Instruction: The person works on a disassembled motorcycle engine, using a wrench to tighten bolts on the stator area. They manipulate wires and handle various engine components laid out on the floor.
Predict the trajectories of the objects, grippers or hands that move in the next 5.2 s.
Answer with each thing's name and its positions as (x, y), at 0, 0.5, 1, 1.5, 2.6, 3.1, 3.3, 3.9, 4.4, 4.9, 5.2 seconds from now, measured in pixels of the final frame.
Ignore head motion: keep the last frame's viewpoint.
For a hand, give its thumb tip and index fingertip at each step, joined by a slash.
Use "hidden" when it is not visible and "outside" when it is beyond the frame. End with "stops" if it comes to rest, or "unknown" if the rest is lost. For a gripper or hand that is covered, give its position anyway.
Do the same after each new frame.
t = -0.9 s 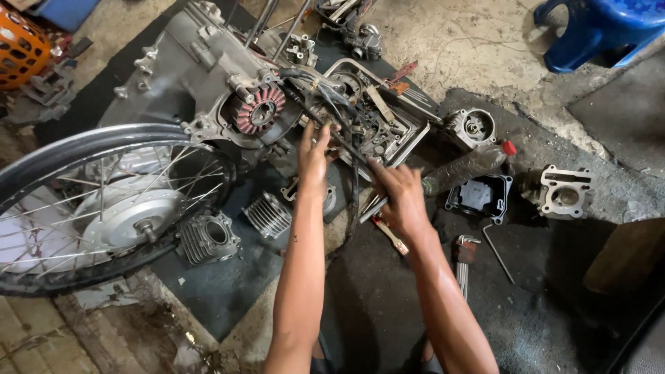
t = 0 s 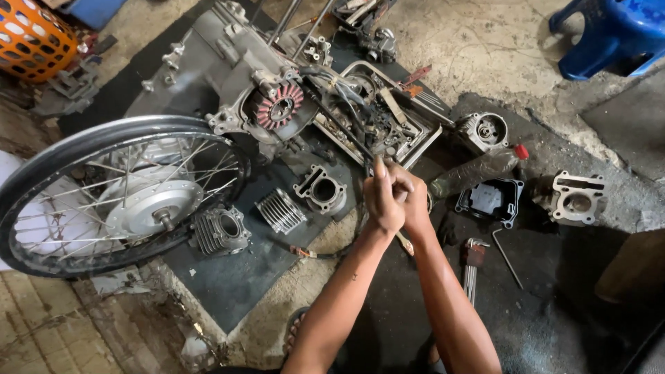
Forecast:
left hand: (387, 169)/(408, 172) (395, 151)/(415, 187) (352, 139)/(336, 137) (354, 143)/(333, 132) (353, 143)/(331, 131) (343, 177)/(350, 158) (352, 189)/(379, 165) (428, 136)/(433, 165) (444, 124)/(440, 151) (449, 124)/(447, 148) (452, 124)/(449, 148)
right hand: (380, 185)/(386, 191) (384, 185)/(385, 184) (385, 181)/(380, 167) (378, 183)/(374, 168) (375, 186)/(372, 170) (376, 181)/(372, 165) (376, 188)/(372, 167) (387, 192)/(387, 190) (425, 217)/(424, 212) (438, 225)/(435, 217) (437, 224)/(433, 214)

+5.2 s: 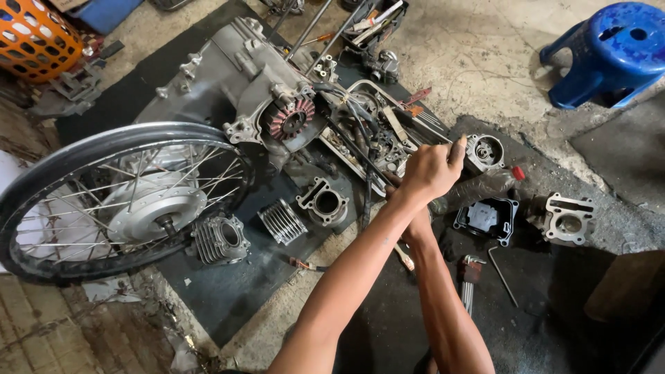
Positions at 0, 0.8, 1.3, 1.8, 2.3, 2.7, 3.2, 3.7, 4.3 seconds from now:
T-handle socket wrench: (370, 167) (390, 184) (472, 199) (505, 267) (493, 260) (496, 254) (491, 249) (491, 243) (496, 238)
left hand: (463, 147)/(457, 169) (399, 173)/(399, 165) (392, 206)/(390, 211) (414, 247)/(419, 229) (416, 239)/(414, 238) (422, 236)/(420, 242) (421, 236)/(418, 239) (411, 232)/(412, 234) (404, 236)/(411, 219)
right hand: (442, 242)/(438, 232) (401, 203)/(395, 191) (502, 194)/(501, 207) (519, 262)/(519, 265) (514, 261)/(507, 255) (516, 251)/(505, 249) (509, 248)/(498, 244) (511, 236)/(502, 231) (510, 234)/(502, 225)

